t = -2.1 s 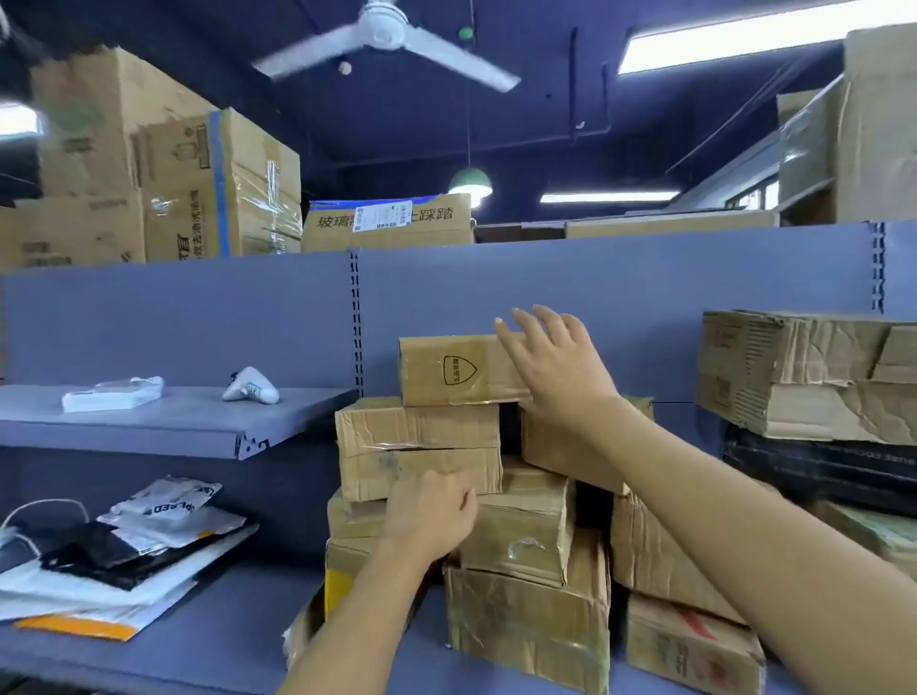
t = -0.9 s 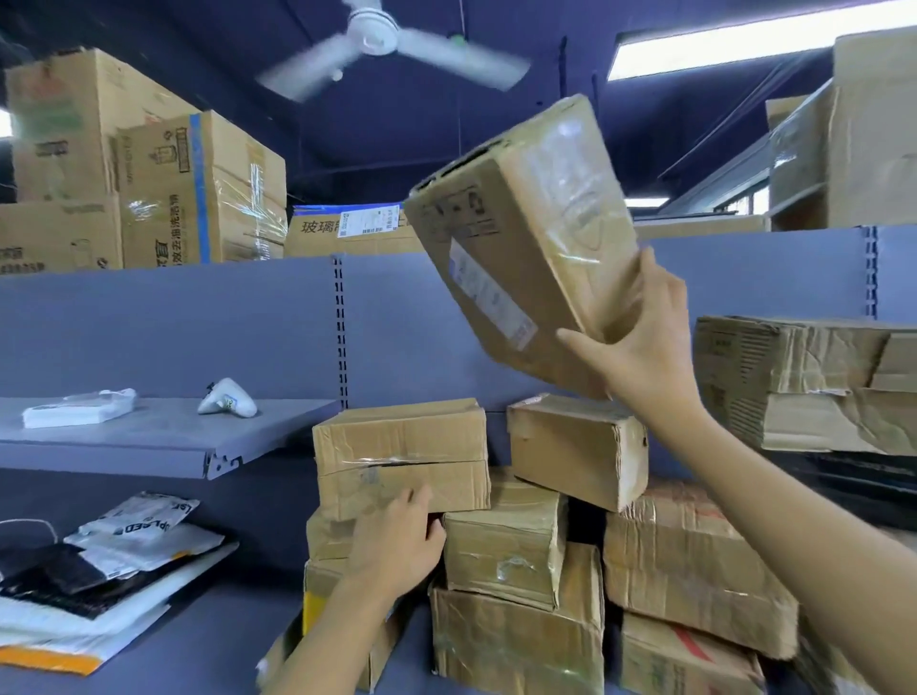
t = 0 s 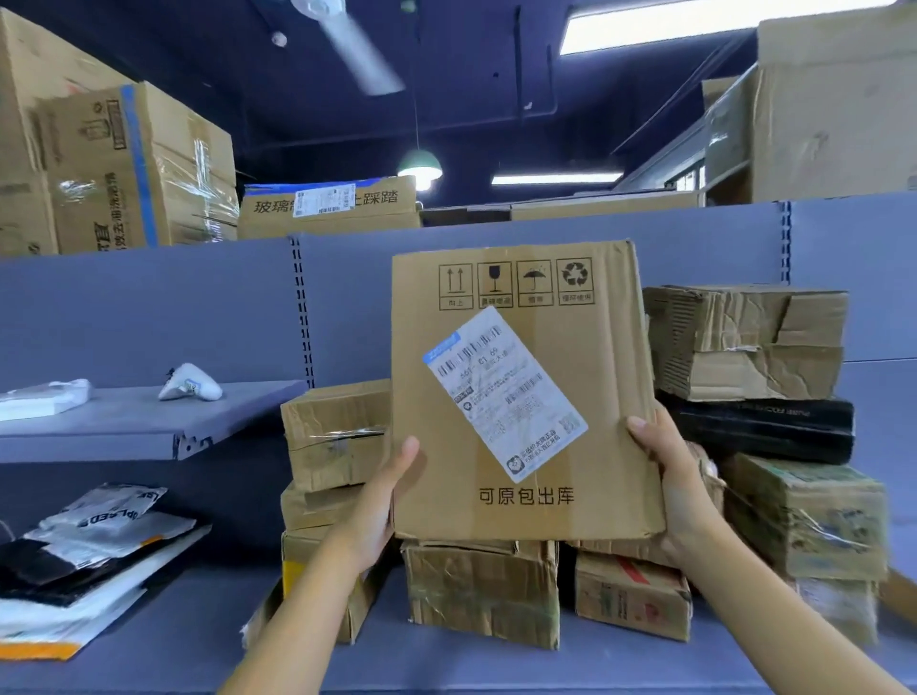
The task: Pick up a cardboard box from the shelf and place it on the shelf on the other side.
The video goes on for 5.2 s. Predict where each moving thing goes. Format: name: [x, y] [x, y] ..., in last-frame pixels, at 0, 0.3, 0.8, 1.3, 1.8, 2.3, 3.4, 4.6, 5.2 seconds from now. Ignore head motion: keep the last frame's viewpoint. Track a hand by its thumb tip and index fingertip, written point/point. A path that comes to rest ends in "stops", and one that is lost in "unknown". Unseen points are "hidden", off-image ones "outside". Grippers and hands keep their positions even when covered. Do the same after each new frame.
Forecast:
square cardboard box with slanted label and handling symbols: [523, 390] [545, 429] [864, 513] outside hidden outside [812, 546] [799, 543] [770, 526]
left hand: [419, 451]/[441, 428] [456, 481]/[454, 450] [630, 487]/[649, 483] outside outside outside outside outside outside
right hand: [626, 427]/[611, 386] [652, 475]/[649, 409] outside unknown

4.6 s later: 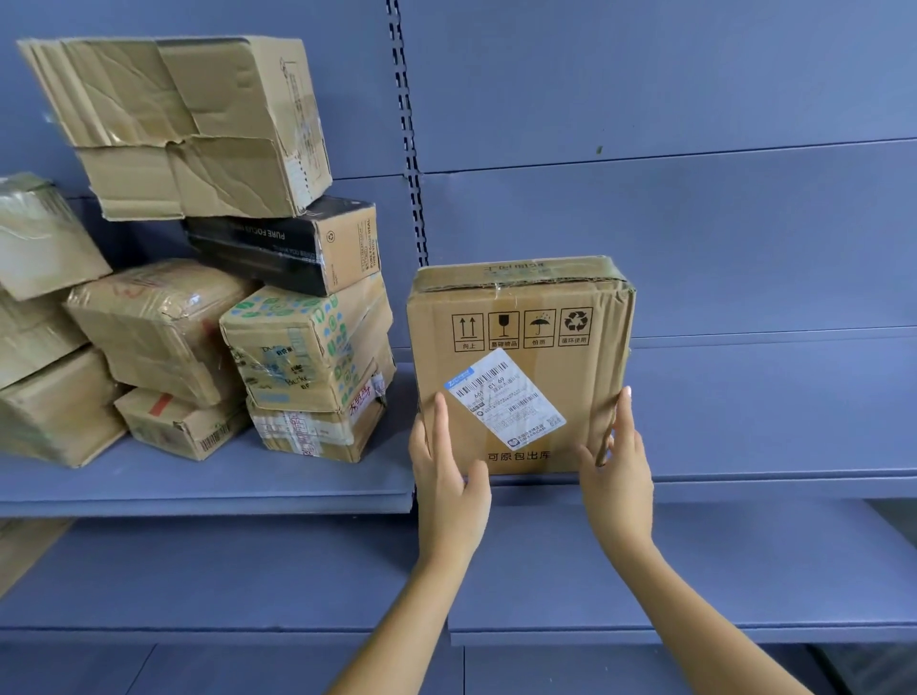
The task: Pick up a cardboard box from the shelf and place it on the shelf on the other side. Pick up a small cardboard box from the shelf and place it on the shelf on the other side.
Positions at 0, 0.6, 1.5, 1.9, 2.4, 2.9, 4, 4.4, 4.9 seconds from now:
square cardboard box with slanted label and handling symbols: [519, 365] [505, 319] [498, 278] [500, 279] [128, 311] stops
left hand: [465, 463]/[437, 389] [484, 409]/[439, 351] [483, 356]/[440, 314] [481, 349]/[441, 318] [475, 334]/[467, 324] [484, 333]/[477, 325] outside outside outside
right hand: [582, 444]/[628, 387] [573, 429]/[577, 358] [556, 378]/[555, 315] [552, 377]/[555, 317] [541, 335]/[529, 326] [520, 337]/[504, 327] outside outside outside

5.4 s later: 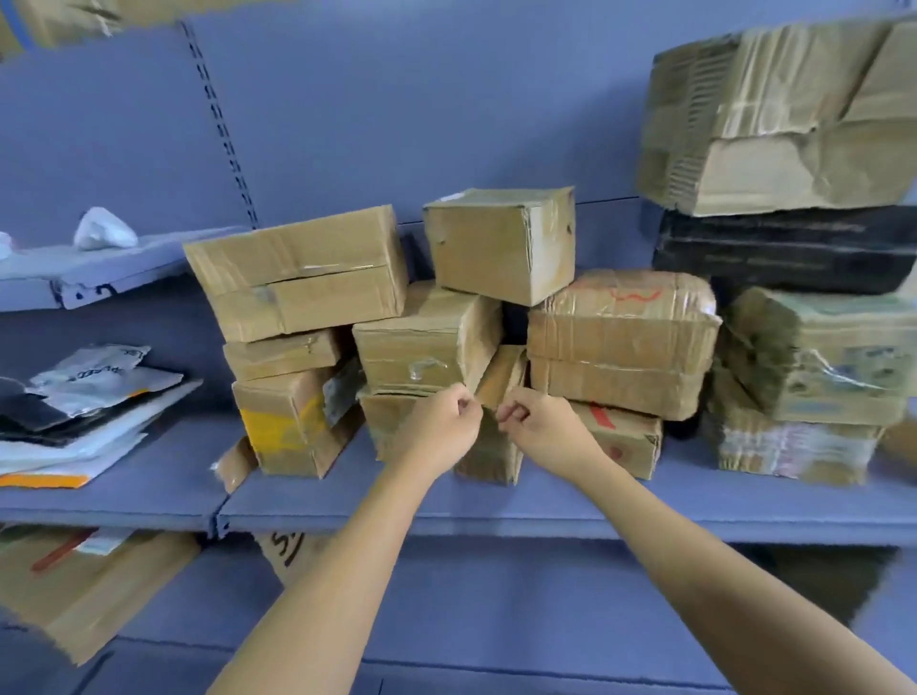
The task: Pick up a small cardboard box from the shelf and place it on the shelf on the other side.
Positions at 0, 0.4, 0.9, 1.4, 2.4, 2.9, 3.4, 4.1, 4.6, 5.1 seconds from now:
small cardboard box with white and yellow label: [502, 244] [502, 244] [502, 244] [502, 245] [501, 234] [518, 276] [466, 319] [573, 349] outside hidden
left hand: [473, 401]/[480, 413] [522, 403]/[532, 415] [456, 367]/[463, 373] [433, 319]/[442, 329] [405, 344]/[420, 348] [413, 337]/[427, 335] [391, 322]/[423, 298] [450, 332]/[463, 336] [888, 455]/[887, 490] outside
right hand: [509, 423]/[498, 424] [574, 455]/[555, 457] [503, 434]/[490, 442] [497, 249]/[583, 188] [572, 249]/[508, 259] [561, 306]/[499, 312] [514, 336]/[453, 368] [543, 422]/[583, 348] outside unknown

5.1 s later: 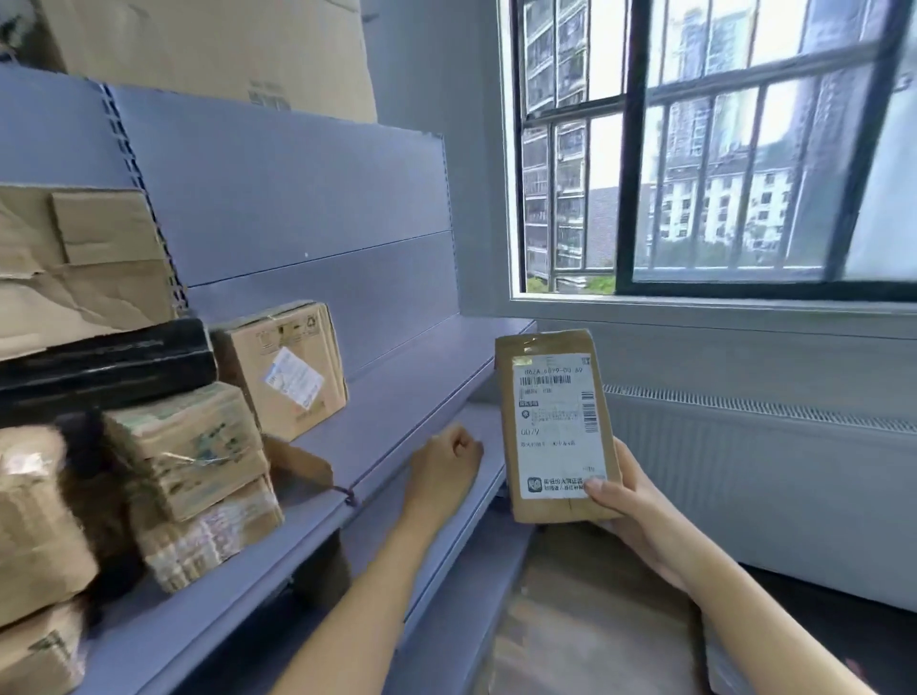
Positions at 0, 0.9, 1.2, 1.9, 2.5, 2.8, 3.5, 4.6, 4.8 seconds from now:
small cardboard box with white and yellow label: [556, 426] [521, 331] [475, 331] [434, 347] [431, 352] [420, 351] [362, 352] stops
left hand: [470, 439]/[468, 458] [482, 347]/[487, 353] [436, 353]/[441, 360] [420, 379]/[428, 365] [441, 372]/[438, 361] [430, 369]/[431, 358] [374, 371]/[354, 371] [372, 367]/[364, 362] [378, 371]/[369, 365]
right hand: [577, 488]/[572, 430] [535, 351]/[531, 335] [493, 345]/[482, 336] [462, 352]/[436, 340] [457, 366]/[444, 354] [444, 361]/[428, 353] [389, 366]/[379, 351] [377, 368]/[366, 367] [385, 366]/[376, 368]

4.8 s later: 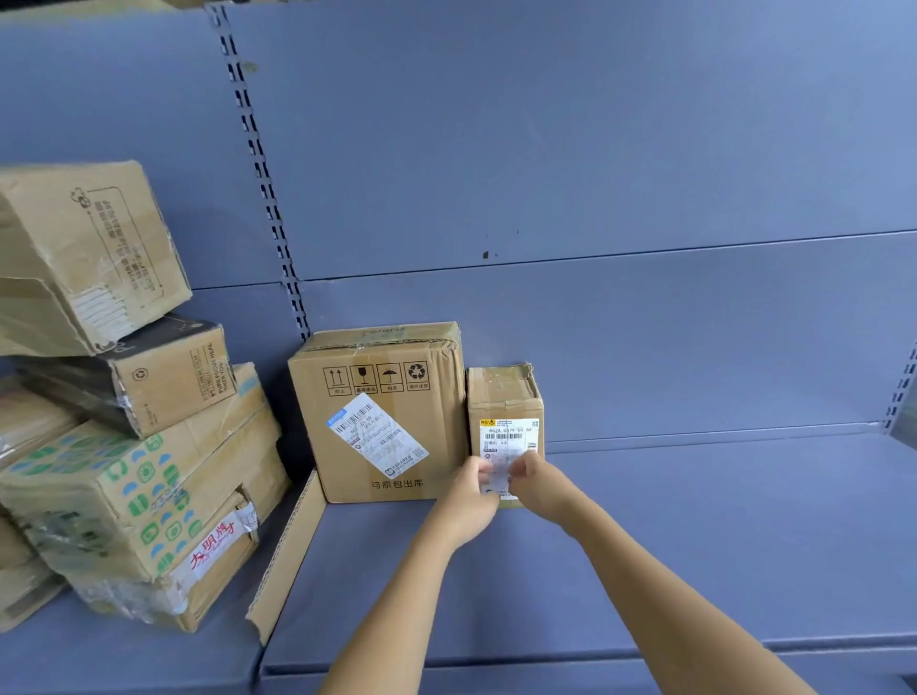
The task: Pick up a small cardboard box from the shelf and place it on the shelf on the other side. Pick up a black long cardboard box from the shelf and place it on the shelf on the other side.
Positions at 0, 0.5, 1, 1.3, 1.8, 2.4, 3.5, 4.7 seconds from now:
left hand: [492, 489]/[498, 465] [433, 534]/[444, 517] [253, 677]/[268, 644] outside outside outside outside outside
right hand: [518, 483]/[509, 474] [480, 539]/[469, 511] [329, 617]/[307, 616] outside outside outside outside outside

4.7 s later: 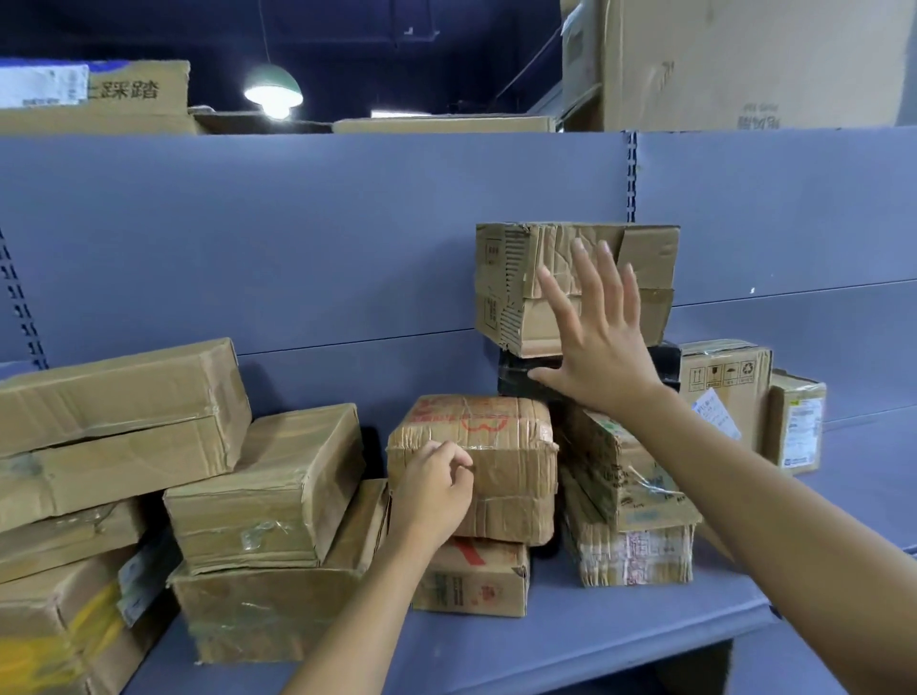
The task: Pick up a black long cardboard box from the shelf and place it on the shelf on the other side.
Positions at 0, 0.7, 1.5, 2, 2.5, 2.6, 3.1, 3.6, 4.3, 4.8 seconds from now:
long black cardboard box: [552, 378] [552, 378] [572, 375] [578, 376] [577, 384] [578, 386] [577, 382] [637, 348] [670, 279] [490, 261]
crumpled cardboard box with torn flaps: [573, 288] [573, 288] [573, 288] [569, 281] [566, 283] [566, 285] [554, 281] [489, 293] [489, 350] [468, 379]
left hand: [459, 462]/[472, 463] [448, 443]/[461, 443] [531, 361]/[481, 336] [572, 334]/[591, 203] [559, 359]/[609, 254] [561, 356]/[611, 261] [540, 337]/[587, 256] [490, 339]/[508, 260] [515, 382]/[507, 304] [482, 302]/[464, 292]
right hand: [531, 375]/[543, 266] [543, 366]/[554, 252] [601, 352]/[670, 289] [630, 388]/[655, 334] [631, 378]/[653, 344] [623, 377]/[649, 343] [625, 383]/[650, 328] [673, 349]/[727, 304] [702, 305]/[801, 254] [619, 296]/[556, 318]

